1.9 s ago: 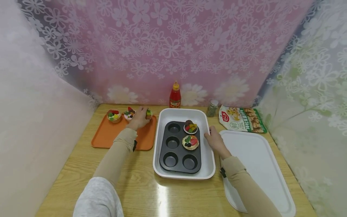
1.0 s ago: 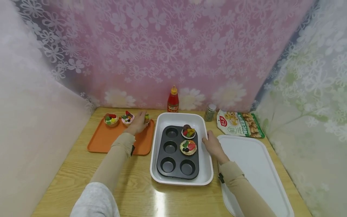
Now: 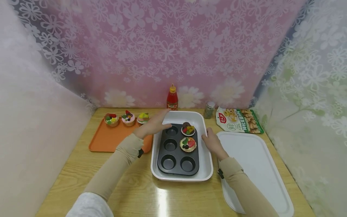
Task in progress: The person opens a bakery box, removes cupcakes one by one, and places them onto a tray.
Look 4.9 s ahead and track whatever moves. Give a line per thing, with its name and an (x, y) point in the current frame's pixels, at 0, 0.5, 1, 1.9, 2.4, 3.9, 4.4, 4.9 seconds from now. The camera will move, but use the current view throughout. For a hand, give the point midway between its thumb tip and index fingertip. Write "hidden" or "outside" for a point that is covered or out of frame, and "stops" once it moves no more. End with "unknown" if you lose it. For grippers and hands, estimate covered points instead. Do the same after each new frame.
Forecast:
cream cupcake with strawberry and dark berries: (188, 144) (188, 144) (188, 144) (190, 144) (190, 145) (189, 140) (184, 135) (178, 131)
left hand: (175, 116) (187, 130) (192, 138) (196, 144) (195, 146) (195, 140) (189, 135) (183, 131)

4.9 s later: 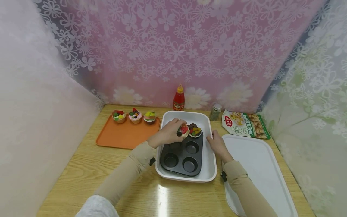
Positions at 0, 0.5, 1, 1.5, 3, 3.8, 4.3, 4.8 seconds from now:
cream cupcake with strawberry and dark berries: (183, 131) (176, 128) (164, 123) (151, 124) (120, 128) stops
left hand: (189, 131) (181, 127) (171, 123) (158, 123) (127, 125) (125, 124) (137, 113) (157, 109)

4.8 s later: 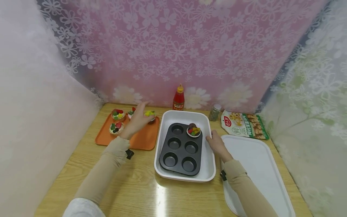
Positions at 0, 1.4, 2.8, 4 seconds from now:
left hand: (157, 108) (198, 117) (201, 130) (200, 128)

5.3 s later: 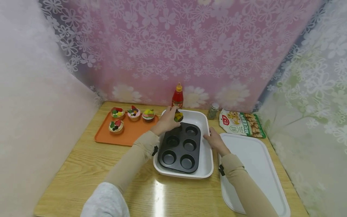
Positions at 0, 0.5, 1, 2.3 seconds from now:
cupcake with chocolate and mixed fruit: (178, 116) (164, 114) (148, 117) (139, 124)
left hand: (184, 116) (169, 113) (153, 115) (144, 121)

